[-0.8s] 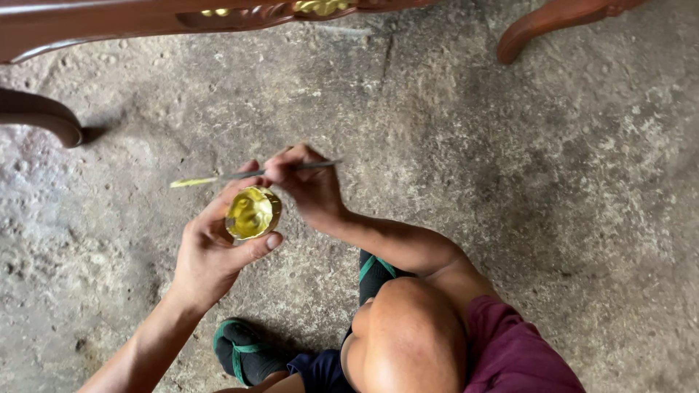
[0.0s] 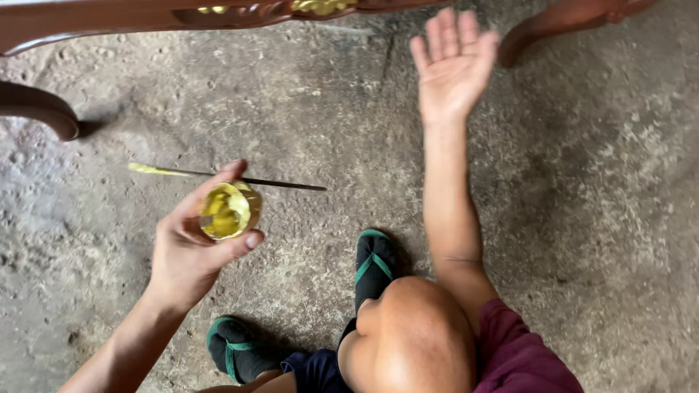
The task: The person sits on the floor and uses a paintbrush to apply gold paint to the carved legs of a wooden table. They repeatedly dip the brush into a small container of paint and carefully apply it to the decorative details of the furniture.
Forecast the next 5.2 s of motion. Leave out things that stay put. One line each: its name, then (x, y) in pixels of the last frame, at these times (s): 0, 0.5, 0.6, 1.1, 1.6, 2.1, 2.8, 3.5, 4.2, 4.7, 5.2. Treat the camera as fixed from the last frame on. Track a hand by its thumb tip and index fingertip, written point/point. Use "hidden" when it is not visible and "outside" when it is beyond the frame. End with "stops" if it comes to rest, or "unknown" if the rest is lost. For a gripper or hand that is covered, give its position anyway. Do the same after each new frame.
small cup of gold paint: (229, 211) (259, 232) (262, 233) (242, 245) (244, 246) (310, 224) (408, 304) (463, 312) (455, 277) (442, 274) (435, 279)
thin paintbrush: (227, 178) (256, 200) (258, 202) (235, 219) (237, 226) (311, 204) (408, 274) (497, 293) (519, 327) (506, 349) (496, 350)
carved wooden table: (262, 13) (343, 27) (362, 37) (387, 77) (380, 88) (356, 110) (379, 96) stops
left hand: (255, 241)/(235, 176) (277, 256)/(273, 199) (277, 259)/(274, 205) (248, 270)/(244, 220) (256, 267)/(249, 221) (312, 250)/(320, 207) (396, 336)/(427, 295) (460, 346)/(474, 288) (448, 301)/(464, 261) (434, 289)/(454, 258) (430, 294)/(448, 265)
right hand: (493, 39)/(461, 14) (593, 30)/outside (603, 48)/(540, 7) (546, 137)/(486, 83) (520, 187)/(465, 107) (465, 216)/(421, 161) (392, 305)/(417, 280) (501, 317)/(507, 303) (519, 330)/(526, 324) (499, 344)/(509, 341) (487, 342)/(495, 339)

